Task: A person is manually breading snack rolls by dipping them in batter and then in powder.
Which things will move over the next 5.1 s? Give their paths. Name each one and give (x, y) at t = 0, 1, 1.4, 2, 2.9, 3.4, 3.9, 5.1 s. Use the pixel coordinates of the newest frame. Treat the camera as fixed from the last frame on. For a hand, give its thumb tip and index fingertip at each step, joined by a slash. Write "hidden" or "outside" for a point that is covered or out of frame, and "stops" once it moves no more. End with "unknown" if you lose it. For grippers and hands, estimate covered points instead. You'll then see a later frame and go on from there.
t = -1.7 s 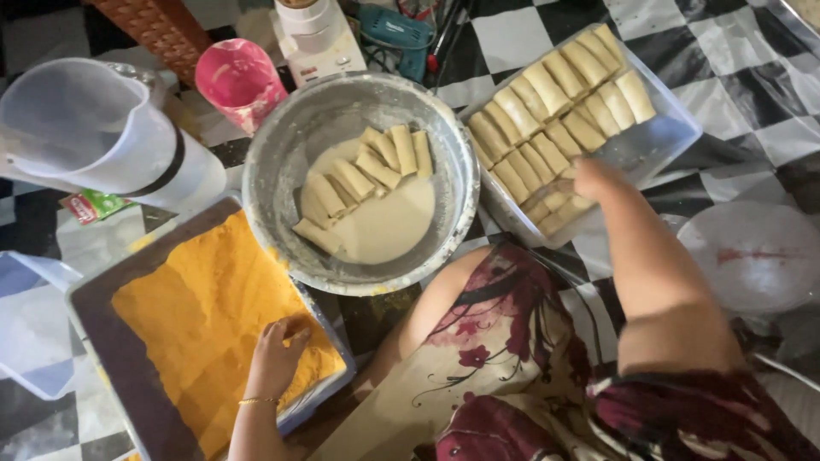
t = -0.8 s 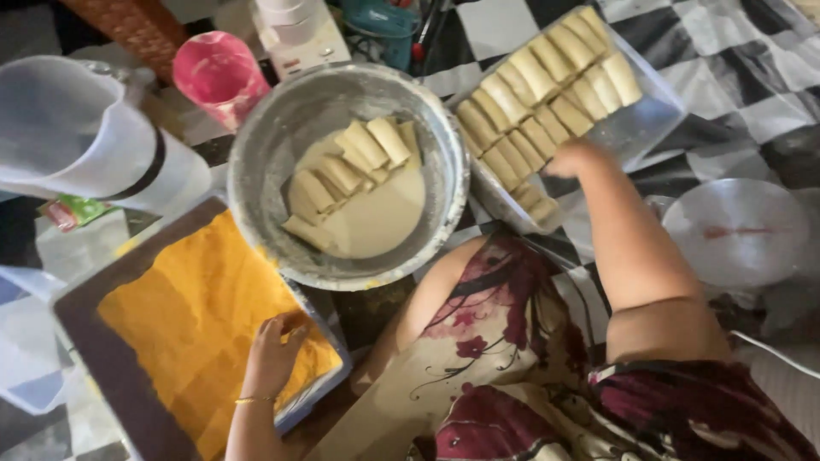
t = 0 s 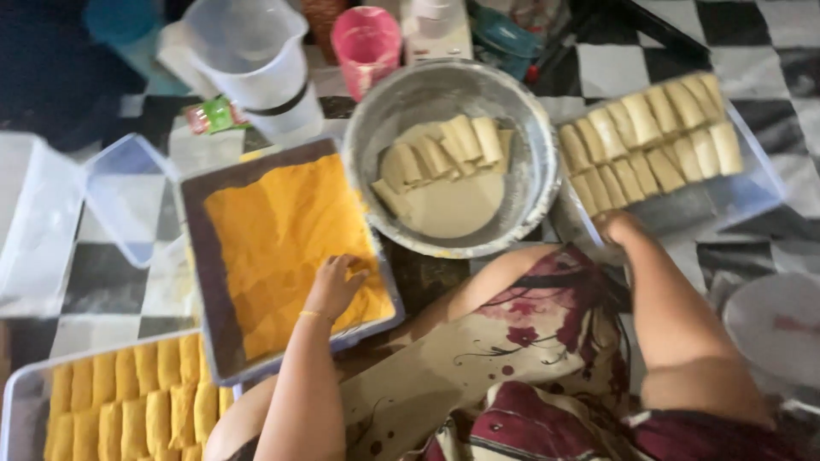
snack roll: (389, 199) (392, 203) (390, 214) (412, 212) (349, 281) (340, 294) (346, 275) (302, 204)
snack roll: hidden hidden hidden hidden hidden (395, 180) (423, 205) (336, 269)
snack roll: (605, 230) (509, 122) stops
left hand: (367, 277)/(357, 263) (378, 285)/(367, 272) (364, 279)/(357, 268) (361, 274)/(356, 264) (335, 251)/(327, 270) (315, 262)/(302, 272) (354, 292)/(343, 283) (330, 253)/(313, 264)
right hand: (595, 216)/(606, 221) (387, 217)/(394, 209) (402, 217)/(411, 221) (401, 206)/(399, 207) (375, 196)/(362, 187) (399, 182)/(402, 164) (431, 196)/(438, 206) (476, 186)/(481, 193)

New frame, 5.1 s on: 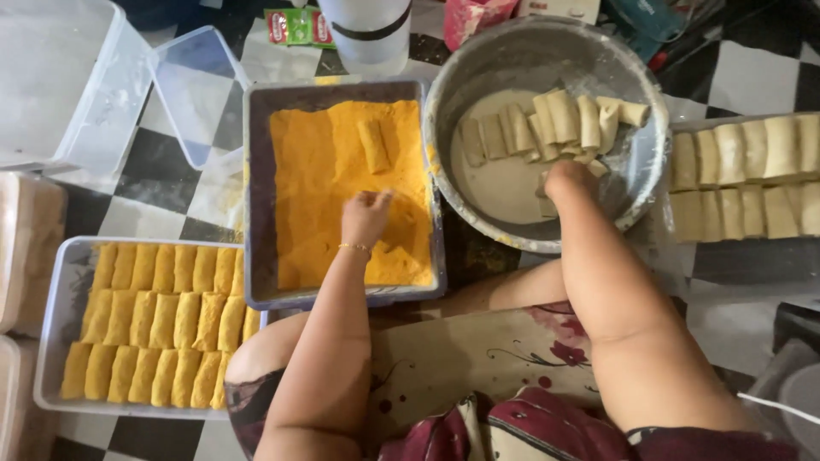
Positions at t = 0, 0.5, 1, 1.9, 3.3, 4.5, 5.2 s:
snack roll: (400, 220) (395, 209) (403, 131) stops
snack roll: (551, 195) (538, 158) (428, 203) (410, 209) (318, 134) stops
snack roll: hidden hidden hidden (572, 188) (395, 226) (347, 132) (347, 132)
snack roll: hidden hidden hidden hidden (514, 121) (513, 117) (510, 103)
left hand: (394, 201)/(373, 208) (401, 225)/(383, 217) (393, 182)/(385, 208) (415, 205)/(398, 198) (416, 231)/(392, 212) (397, 204)/(354, 203) (407, 230)/(373, 219)
right hand: (558, 172)/(560, 181) (540, 144)/(537, 142) (439, 196)/(432, 183) (592, 167)/(592, 172) (503, 136)/(501, 125) (541, 76)/(509, 97) (503, 123)/(522, 83)

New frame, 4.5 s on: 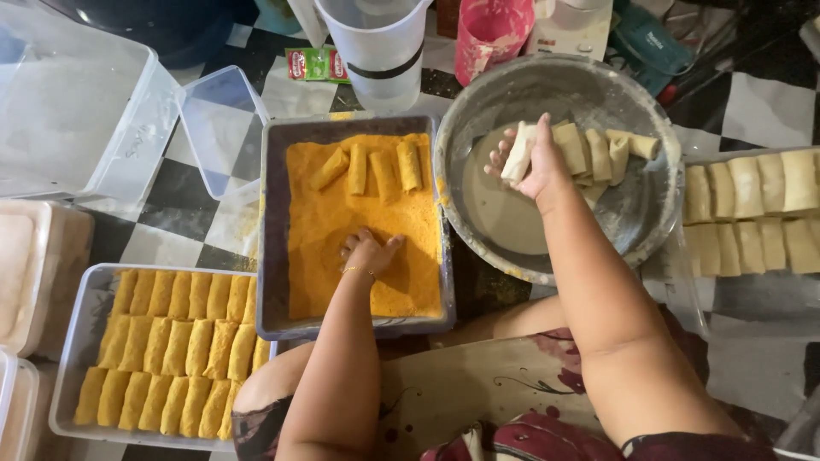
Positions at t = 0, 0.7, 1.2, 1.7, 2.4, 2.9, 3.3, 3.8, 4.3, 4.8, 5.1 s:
snack roll: (519, 152) (518, 140) (411, 241) (407, 251) (370, 184) stops
snack roll: hidden hidden hidden (513, 157) (496, 162) (426, 229) (398, 230) (411, 237) (388, 155) stops
snack roll: hidden hidden hidden hidden hidden hidden hidden (497, 176) (508, 173) (410, 245) (400, 237)
left hand: (406, 235)/(364, 234) (416, 261)/(383, 250) (425, 249)/(399, 242) (393, 223)/(390, 223) (398, 225)/(385, 217) (393, 235)/(397, 253) (410, 246)/(390, 231) (424, 243)/(402, 225) (381, 212)/(368, 203) (393, 238)/(395, 249) (419, 253)/(393, 233)
right hand: (545, 113)/(514, 133) (508, 160)/(527, 120) (483, 156)/(479, 151) (502, 174)/(507, 162) (495, 161)/(501, 153) (433, 226)/(417, 209) (536, 165)/(542, 158) (502, 191)/(503, 176) (492, 163)/(500, 163) (426, 227)/(416, 217) (506, 173)/(505, 157)

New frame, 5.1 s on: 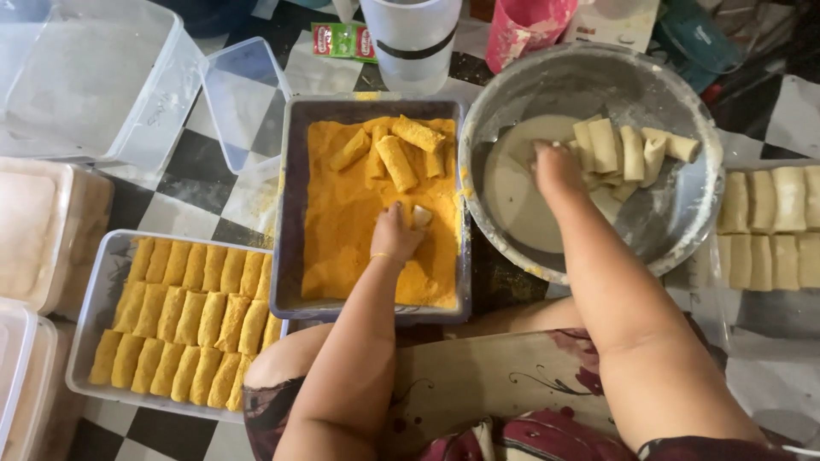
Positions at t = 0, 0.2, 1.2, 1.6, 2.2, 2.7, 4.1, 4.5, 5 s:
snack roll: (418, 219) (404, 223) (352, 229) stops
snack roll: (538, 156) (525, 156) (432, 229) (427, 250) (437, 244) (327, 184) (339, 182) stops
snack roll: hidden hidden hidden hidden (540, 170) (552, 166) (419, 252) (422, 246) (428, 231)
left hand: (436, 236)/(410, 214) (408, 206)/(402, 208) (400, 212)/(401, 233) (420, 205)/(408, 208) (434, 269)/(422, 237) (380, 191)/(350, 172) (409, 235)/(421, 226) (419, 210)/(404, 208) (425, 256)/(413, 237)
right hand: (531, 161)/(532, 144) (532, 166)/(539, 152) (443, 215)/(431, 203) (576, 149)/(598, 119) (537, 160)/(539, 168) (548, 153)/(546, 171) (477, 163)/(472, 160) (552, 165)/(560, 167) (547, 147)/(546, 142)

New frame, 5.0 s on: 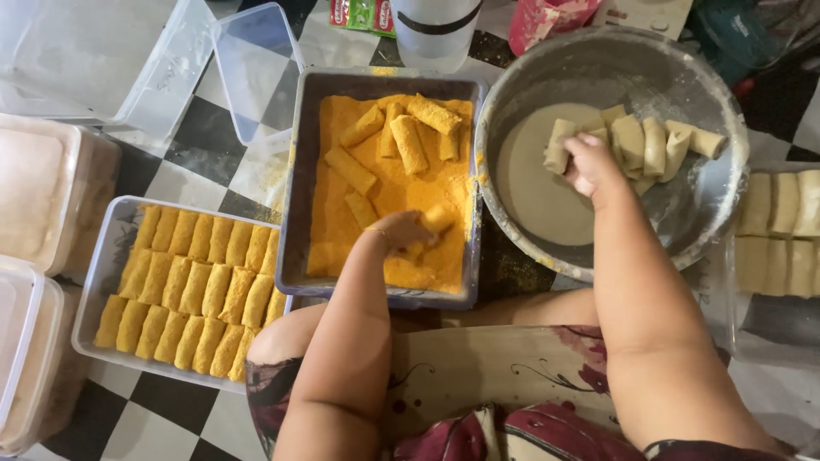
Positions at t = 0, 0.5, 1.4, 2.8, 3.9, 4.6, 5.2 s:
snack roll: (438, 219) (348, 170) stops
snack roll: (559, 146) (471, 187) (434, 230) (365, 148) hidden hidden hidden
snack roll: hidden hidden (574, 149) (367, 131) stops
snack roll: hidden hidden hidden hidden (598, 112) (507, 180) (438, 232)
left hand: (433, 244)/(421, 225) (423, 211)/(415, 227) (445, 235)/(434, 222) (414, 185)/(428, 208) (413, 157)/(404, 165) unknown
right hand: (563, 140)/(562, 135) (471, 194)/(460, 174) (592, 137)/(584, 155) (453, 189)/(449, 182) (599, 113)/(624, 88) (540, 125)/(533, 122) (644, 138)/(654, 126)

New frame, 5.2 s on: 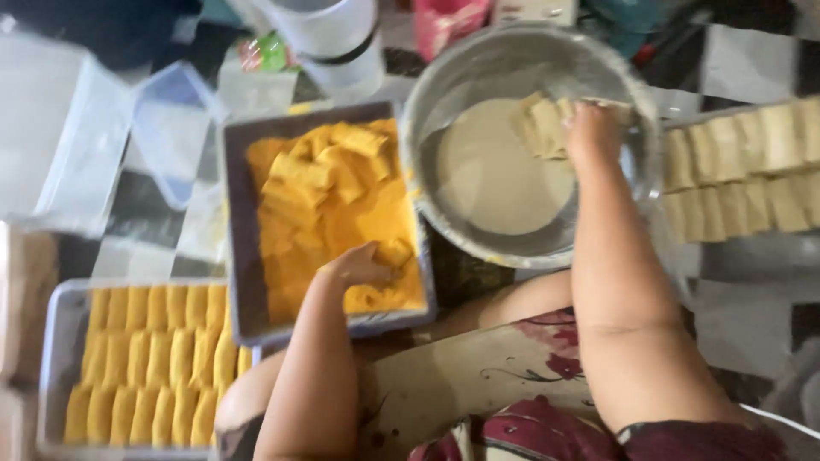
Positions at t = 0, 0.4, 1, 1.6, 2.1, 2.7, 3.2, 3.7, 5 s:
snack roll: (393, 255) (399, 243) (331, 167) (344, 151) stops
snack roll: hidden (537, 128) (486, 166) (463, 129) (377, 240) (383, 231) (285, 196) (302, 183) hidden
snack roll: hidden hidden hidden hidden hidden (508, 163) (529, 131) (400, 226) (302, 170)
snack roll: hidden hidden hidden hidden hidden hidden hidden (527, 125) (509, 126)
left hand: (395, 273)/(383, 264) (399, 260)/(392, 233) (333, 189)/(301, 181) (395, 257)/(368, 245) (393, 242)/(369, 223) (401, 239)/(381, 220) (307, 207)/(278, 213) (366, 203)/(369, 230) (314, 192)/(296, 182)
right hand: (570, 122)/(577, 109) (547, 143)/(550, 116) (487, 156)/(485, 155) (458, 165)/(459, 107) (498, 142)/(494, 128) (520, 150)/(519, 155) (510, 109)/(515, 115) (408, 198)/(398, 195) (494, 118)/(514, 96)

